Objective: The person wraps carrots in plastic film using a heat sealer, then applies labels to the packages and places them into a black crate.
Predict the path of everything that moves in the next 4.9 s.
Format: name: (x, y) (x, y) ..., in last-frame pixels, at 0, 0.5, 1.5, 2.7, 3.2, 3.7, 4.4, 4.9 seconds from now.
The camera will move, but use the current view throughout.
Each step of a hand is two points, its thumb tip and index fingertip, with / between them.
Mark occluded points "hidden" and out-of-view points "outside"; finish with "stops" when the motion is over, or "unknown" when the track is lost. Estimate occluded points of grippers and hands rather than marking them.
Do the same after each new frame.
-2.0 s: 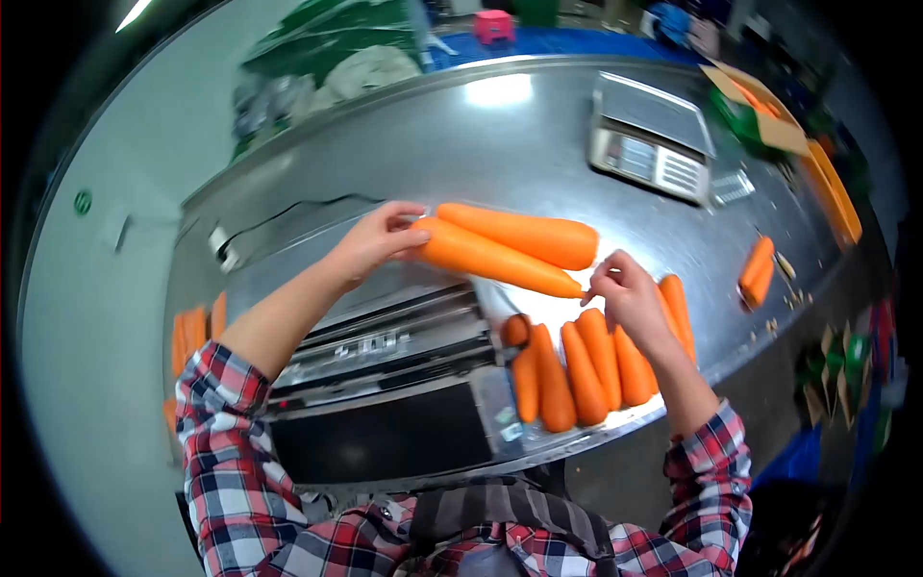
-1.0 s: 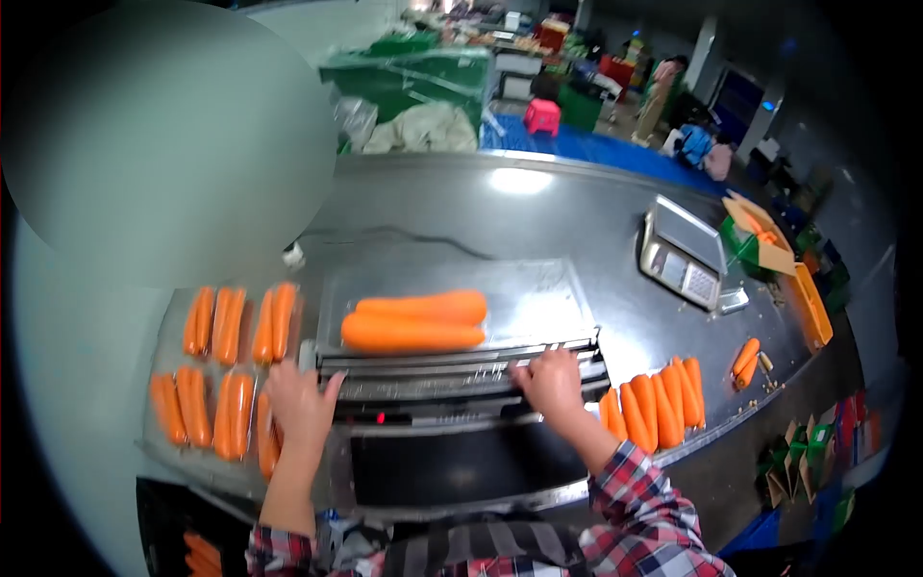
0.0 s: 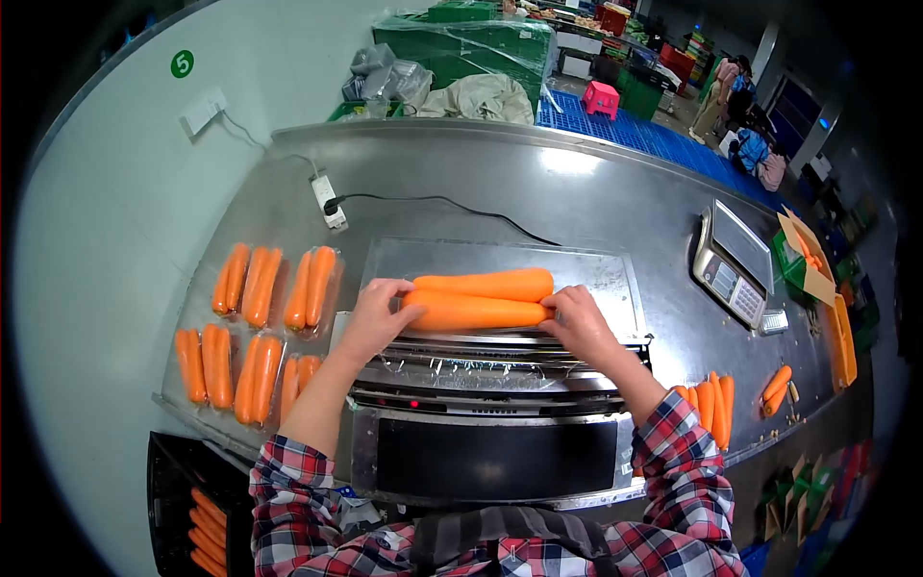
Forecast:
clear tray of two carrots: (477, 300) (489, 296) (488, 308) (489, 501) (470, 523) (203, 347) hidden hidden
left hand: (421, 312)/(410, 289) (386, 353)/(362, 358) (422, 279)/(422, 271) (402, 532)/(406, 528) (414, 483)/(482, 505) (177, 378)/(197, 364) (226, 230)/(226, 233) (373, 249)/(394, 253)
right hand: (545, 325)/(548, 305) (580, 369)/(601, 375) (558, 273)/(559, 275) (626, 391)/(625, 406) (529, 453)/(493, 480) (325, 418)/(313, 427) (368, 453)/(351, 441) (613, 504)/(606, 499)

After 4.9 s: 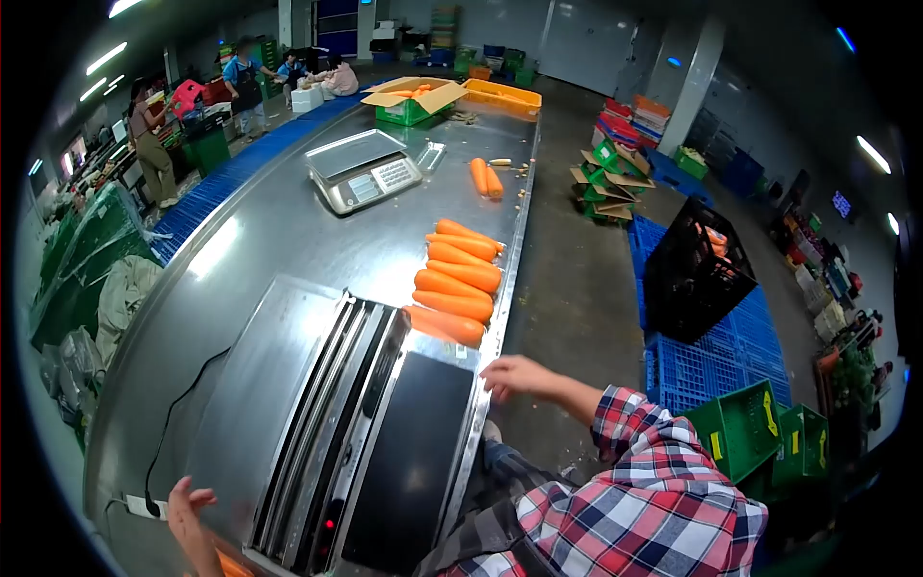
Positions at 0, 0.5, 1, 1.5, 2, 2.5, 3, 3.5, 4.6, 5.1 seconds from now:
clear tray of two carrots: (466, 241) (464, 241) (462, 235) (451, 220) (285, 327) (250, 439) (250, 439) (250, 439) (257, 441) (392, 504)
left hand: (176, 494)/(186, 480) (380, 265)/(381, 274) (427, 241)/(422, 245) (406, 233)/(407, 230) (252, 393)/(248, 387) (250, 532)/(249, 540) (289, 520)/(288, 533) (200, 573)/outside (228, 500)/(233, 498) (354, 563)/(351, 564)
right hand: (485, 376)/(481, 380) (503, 252)/(507, 251) (501, 229)/(499, 230) (490, 213)/(489, 212) (317, 271)/(313, 269) (304, 346)/(309, 340) (326, 399)/(341, 385) (313, 314)/(330, 323) (277, 368)/(289, 374) (398, 434)/(401, 427)

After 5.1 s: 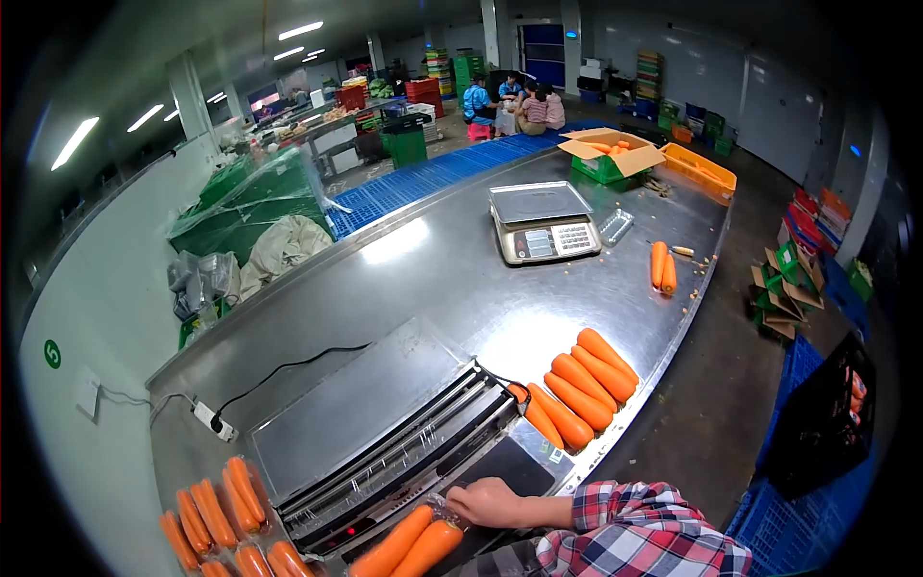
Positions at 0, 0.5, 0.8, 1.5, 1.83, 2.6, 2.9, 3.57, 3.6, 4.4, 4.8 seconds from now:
clear tray of two carrots: (408, 547) (438, 568) (455, 573) outside outside outside outside hidden hidden hidden hidden
left hand: (345, 564)/(342, 562) (348, 563)/(350, 561) (342, 554)/(350, 553) outside outside outside outside outside outside/(216, 576) (521, 335)/(522, 332) (564, 354)/(560, 351)
right hand: (450, 503)/(458, 498) (415, 473)/(419, 478) (438, 560)/(430, 566) (446, 520)/(446, 542) (336, 559)/(347, 574) outside outside outside outside (649, 372)/(644, 369) (651, 337)/(651, 338)

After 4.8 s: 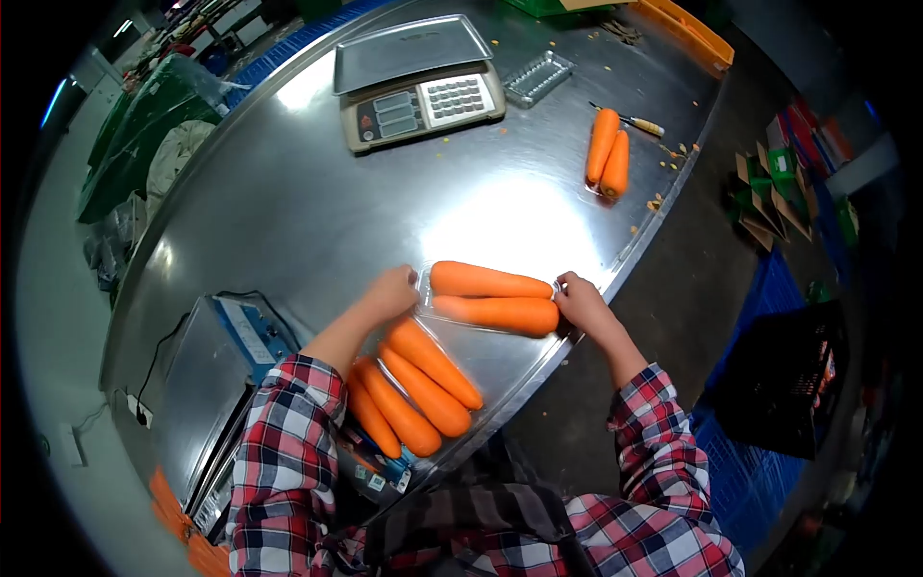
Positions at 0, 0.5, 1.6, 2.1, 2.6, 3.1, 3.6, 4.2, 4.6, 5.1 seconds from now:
clear tray of two carrots: (493, 299) (434, 291) (166, 438) (166, 438) (166, 436) (163, 454) (257, 516) (278, 576) outside (203, 549)
left hand: (411, 290)/(410, 278) (332, 304)/(330, 297) (186, 501)/(187, 505) (165, 526)/(175, 534) (139, 423)/(144, 417) (150, 458)/(157, 460) (239, 536)/(252, 539) outside/(260, 572) outside/(242, 574) (211, 574)/(209, 558)
right hand: (559, 288)/(561, 284) (521, 264)/(521, 262) (231, 427)/(245, 424) (202, 496)/(211, 503) (157, 386)/(159, 377) (173, 413)/(186, 416) (269, 482)/(280, 481) (247, 536)/(253, 536) (248, 516)/(254, 524) (224, 552)/(227, 550)

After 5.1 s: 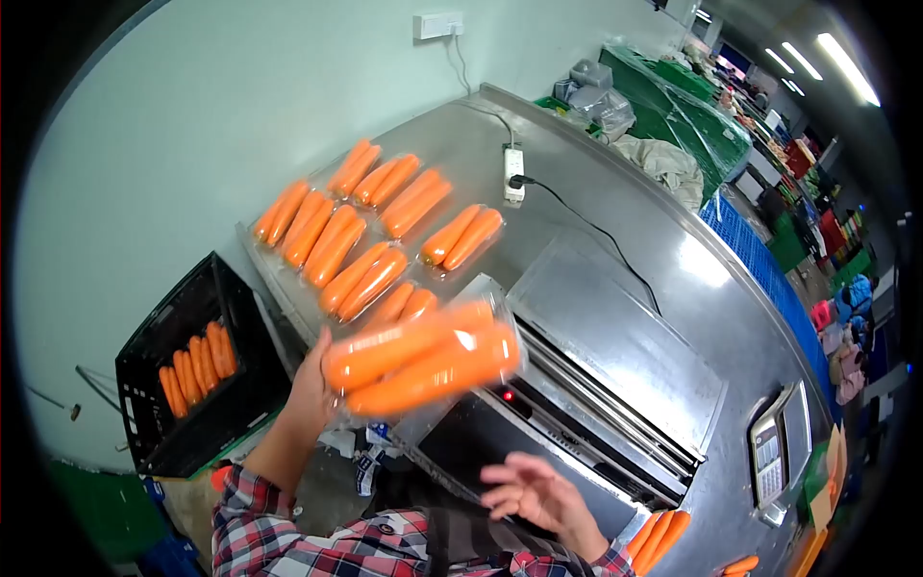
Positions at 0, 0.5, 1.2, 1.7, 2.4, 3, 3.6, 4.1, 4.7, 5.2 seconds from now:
clear tray of two carrots: (421, 358) (518, 237) (509, 252) (509, 252) (509, 252) hidden hidden hidden hidden hidden
white strip of blue labels: hidden hidden (380, 435) (360, 462) outside (181, 540) (171, 495) (176, 490) (196, 510) (173, 514)
blue and white label: hidden hidden hidden hidden hidden (198, 540) (137, 415) (167, 389) stops
blue and white label: hidden hidden hidden hidden hidden hidden (175, 488) (189, 500) (207, 514) (175, 515)
left hand: (328, 331)/(366, 339) (483, 231)/(495, 239) (352, 430)/(359, 432) (351, 468)/(360, 473) outside (195, 549)/(197, 546) (160, 513)/(165, 504) (166, 501)/(187, 505) (195, 520)/(204, 521) (189, 525)/(192, 523)
right hand: (553, 477)/(509, 456) (542, 482)/(510, 467) (462, 481)/(443, 469) (436, 519)/(418, 508) (321, 547)/(315, 543) (174, 540)/(171, 523) (128, 401)/(126, 401) (157, 381)/(162, 377) (158, 373)/(157, 363) (169, 505)/(160, 509)

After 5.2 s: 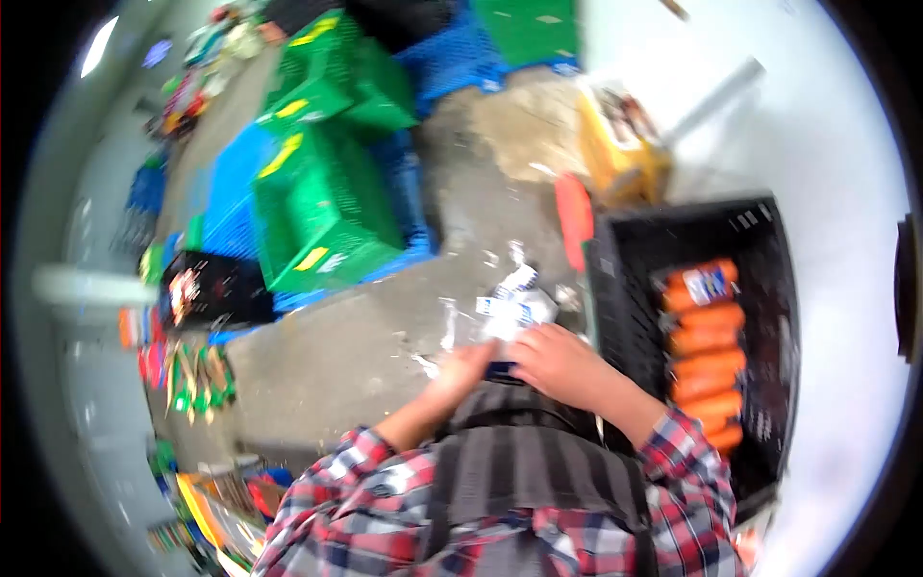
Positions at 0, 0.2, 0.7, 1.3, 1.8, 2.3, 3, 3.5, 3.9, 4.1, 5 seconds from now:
white strip of blue labels: (508, 339) (490, 356) (474, 340) (526, 413) (546, 399) (576, 399) (568, 397) (557, 420) (568, 406) (565, 407) (541, 400)
blue and white label: (502, 364) (525, 371) (601, 394) (706, 327) stops
blue and white label: hidden hidden hidden hidden (537, 405) (563, 410) (721, 391) stops
left hand: (487, 355)/(492, 352) (496, 358)/(499, 364) (456, 320)/(475, 325) (502, 454)/(508, 439) (529, 384)/(525, 401) (555, 382)/(546, 397) (549, 395)/(533, 418) (529, 437)/(527, 437) (559, 404)/(556, 418) (549, 373)/(552, 382) (530, 400)/(524, 407)
right hand: (518, 379)/(513, 349) (515, 378)/(511, 366) (643, 396)/(648, 394) (713, 325)/(726, 325) (586, 413)/(597, 387) (579, 439)/(591, 424) (734, 388)/(738, 386) (720, 394)/(737, 386) (568, 436)/(573, 432) (582, 451)/(586, 445) (717, 413)/(728, 412)

